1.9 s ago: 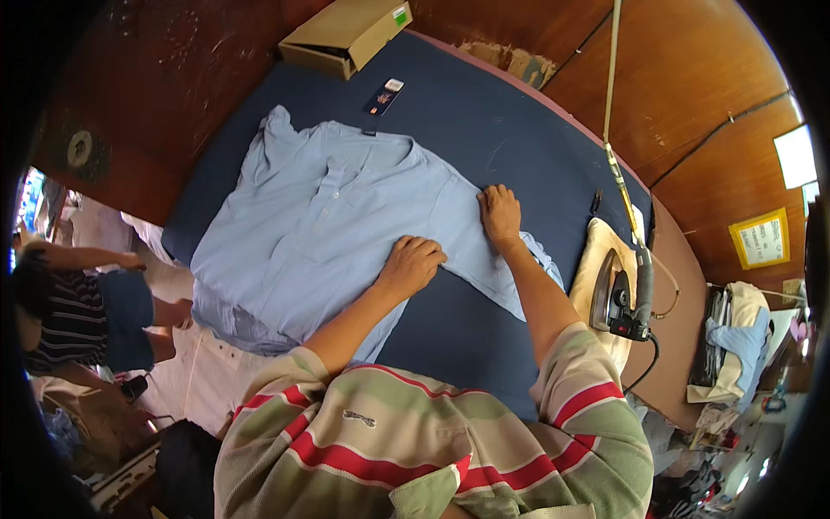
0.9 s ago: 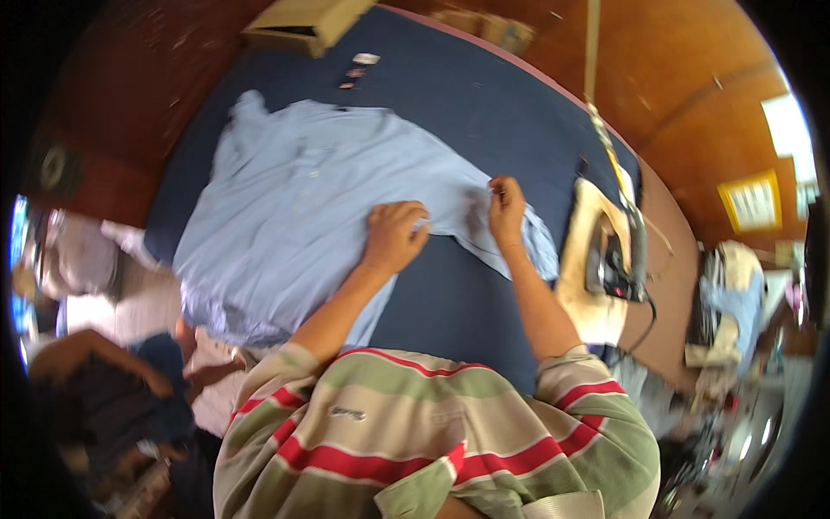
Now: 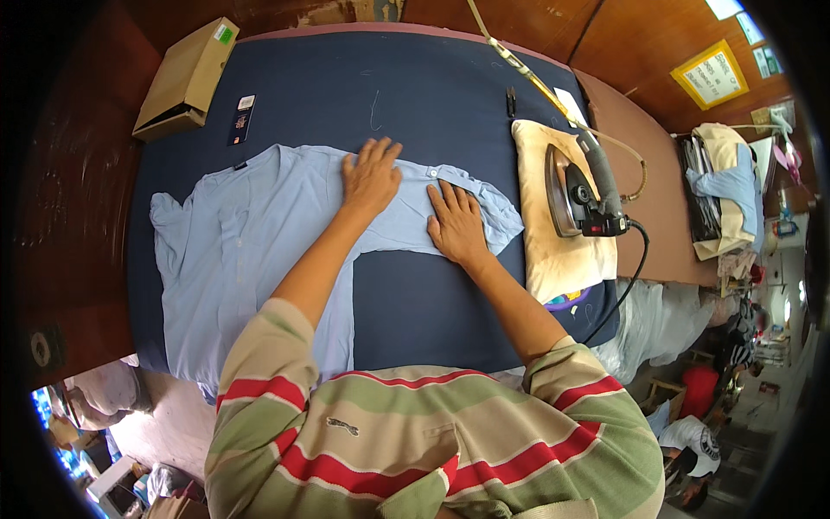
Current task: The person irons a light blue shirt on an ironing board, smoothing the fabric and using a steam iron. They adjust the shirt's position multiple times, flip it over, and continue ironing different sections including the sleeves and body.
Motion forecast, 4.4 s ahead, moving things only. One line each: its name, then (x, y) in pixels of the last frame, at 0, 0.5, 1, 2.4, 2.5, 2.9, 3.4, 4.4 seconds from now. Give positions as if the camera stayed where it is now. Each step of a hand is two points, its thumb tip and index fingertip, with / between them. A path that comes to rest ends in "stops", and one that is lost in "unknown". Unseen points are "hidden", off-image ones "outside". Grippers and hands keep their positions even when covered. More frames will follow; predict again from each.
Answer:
light blue shirt: (272, 247) (273, 241) (279, 239) (274, 246) (274, 246) (274, 246) (300, 244) (305, 248)
steam iron: (581, 195) (581, 195) (581, 195) (534, 220) (482, 236) (445, 236) (441, 210) (431, 199)
left hand: (393, 171)/(393, 151) (419, 160)/(418, 158) (419, 196)/(421, 179) (375, 239)/(377, 232) (377, 238)/(378, 233) (368, 184)/(365, 167) (356, 157)/(346, 154) (340, 158)/(333, 153)
right hand: (432, 219)/(434, 188) (436, 237)/(431, 211) (489, 245)/(484, 231) (534, 199)/(545, 158) (492, 219)/(496, 177) (424, 206)/(453, 190) (425, 170)/(450, 170) (410, 153)/(438, 155)

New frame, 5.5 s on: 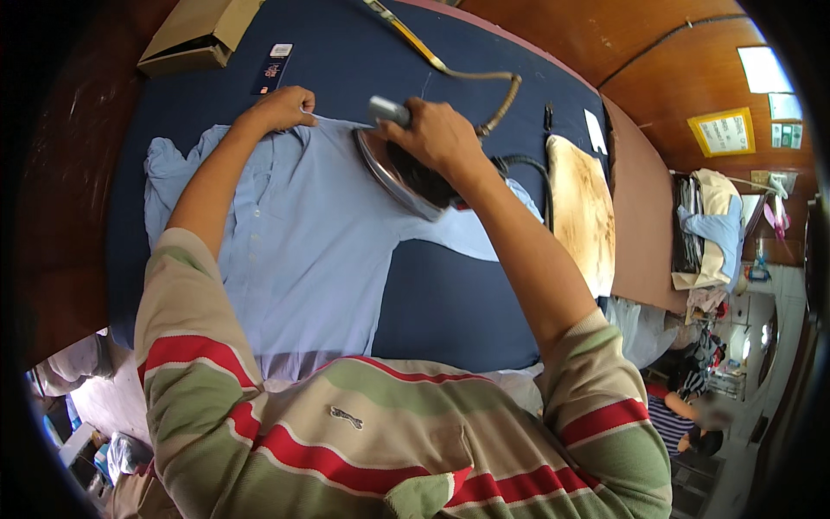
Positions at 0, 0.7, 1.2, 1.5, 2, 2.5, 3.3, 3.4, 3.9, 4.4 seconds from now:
light blue shirt: (301, 227) (279, 228) (271, 230) (273, 228) (276, 229) (272, 229) (272, 228) (272, 227) (293, 226) (233, 232)
steam iron: (409, 166) (444, 191) (416, 199) (421, 188) (503, 241) (455, 209) (500, 244) (493, 234) (458, 232) (577, 251)
left hand: (312, 125)/(300, 115) (373, 250)/(375, 245) (375, 252)/(375, 250) (374, 248)/(374, 247) (367, 248)/(368, 246) (366, 249)/(369, 248) (370, 247)/(371, 243) (372, 227)/(374, 222) (360, 147)/(357, 137) (135, 26)/(180, 16)
right hand: (385, 126)/(407, 123) (418, 147)/(445, 141) (392, 148)/(413, 137) (401, 145)/(419, 132) (499, 219)/(506, 196) (439, 173)/(442, 148) (500, 217)/(509, 204) (491, 198)/(502, 191) (446, 211)/(452, 186) (585, 219)/(588, 205)

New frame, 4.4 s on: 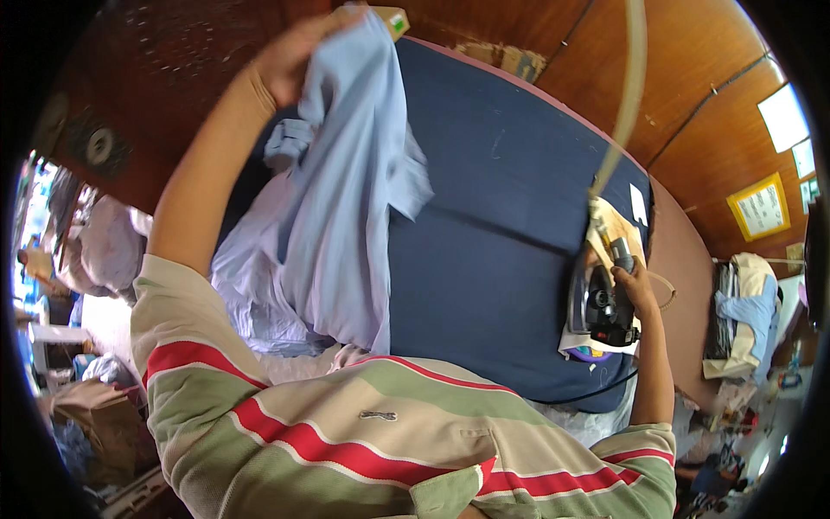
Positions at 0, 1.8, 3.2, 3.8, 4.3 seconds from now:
light blue shirt: (340, 182) (313, 56) (344, 191) (343, 184) (345, 181)
right hand: (616, 269)/(622, 260) (671, 109)/(672, 84) (539, 247)/(542, 244) (514, 236)/(518, 235) (498, 227)/(500, 221)

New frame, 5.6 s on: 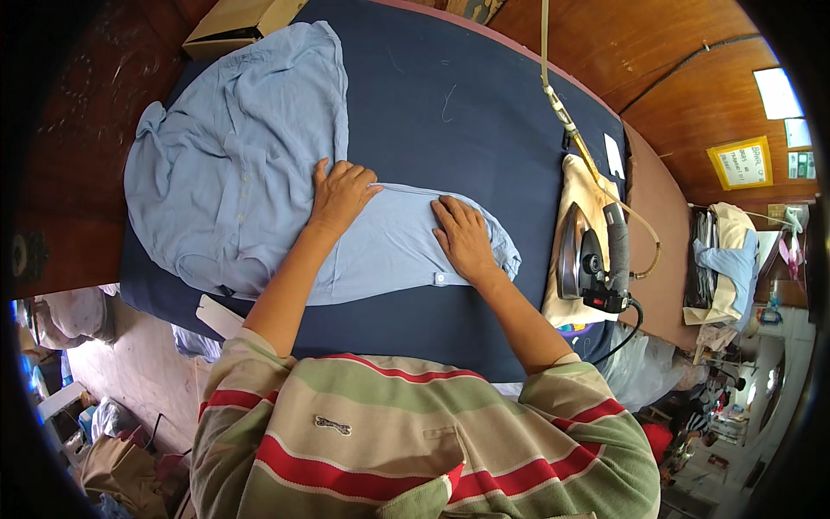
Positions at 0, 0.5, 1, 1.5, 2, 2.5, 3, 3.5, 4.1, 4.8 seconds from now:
left hand: (379, 187)/(370, 184) (432, 218)/(429, 204) unknown
right hand: (436, 230)/(436, 203) (435, 233)/(432, 204) (498, 226)/(503, 221) (492, 195)/(496, 187) (449, 234)/(445, 208) (447, 235)/(446, 207) (438, 219)/(432, 207) (442, 196)/(446, 189) (417, 212)/(408, 199) (417, 223)/(406, 196)

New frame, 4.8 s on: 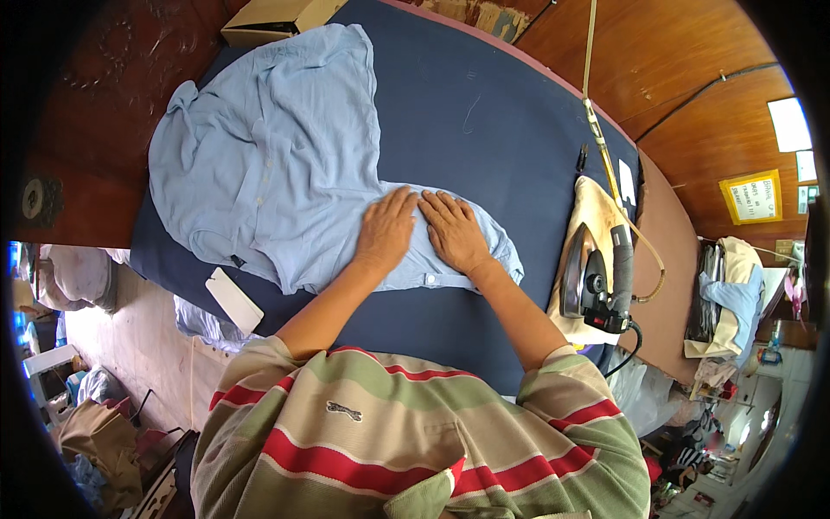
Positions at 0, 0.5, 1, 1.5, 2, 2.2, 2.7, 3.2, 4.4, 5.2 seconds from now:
light blue shirt: (288, 171) (290, 169) (290, 168) (290, 167) (284, 170) (292, 154) (316, 137) (294, 150) (291, 166) (283, 164)
steam iron: (597, 282) (597, 282) (597, 282) (597, 282) (597, 282) (597, 282) (597, 282) (597, 282) (583, 271) (440, 217)
right hand: (431, 229)/(423, 201) (455, 235)/(457, 206) (484, 213)/(489, 213) (486, 212)/(492, 210) (463, 214)/(463, 203) (455, 218)/(454, 203) (438, 215)/(440, 200) (454, 216)/(452, 201) (590, 259)/(604, 241) (429, 207)/(459, 190)

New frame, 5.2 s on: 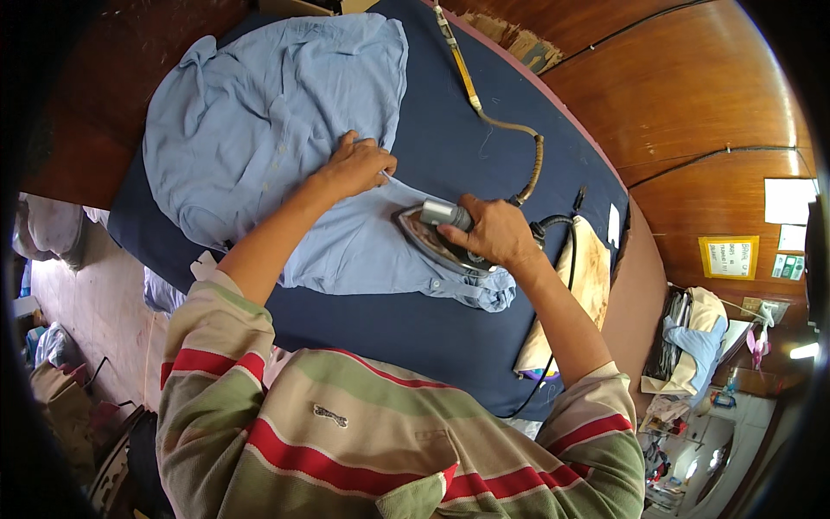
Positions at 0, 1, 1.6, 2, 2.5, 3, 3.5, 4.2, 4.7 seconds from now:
light blue shirt: (292, 149) (300, 170) (302, 176) (298, 176) (301, 170) (295, 171) (286, 161) stops
steam iron: (450, 236) (434, 243) (407, 265) (367, 271) (366, 263) (415, 266) (442, 211) (425, 251) (469, 199)
left hand: (381, 182)/(385, 174) (398, 300)/(403, 286) (279, 266)/(269, 252) (274, 265)/(264, 257) (273, 259)/(267, 253) (275, 256)/(263, 245) (424, 293)/(426, 266) (357, 312)/(361, 300) (326, 325)/(321, 307)
right hand: (441, 224)/(469, 211) (427, 236)/(448, 212) (402, 280)/(407, 247) (352, 284)/(370, 249) (357, 276)/(369, 241) (414, 283)/(421, 251) (433, 196)/(451, 178) (427, 254)/(444, 225) (454, 165)/(470, 146)

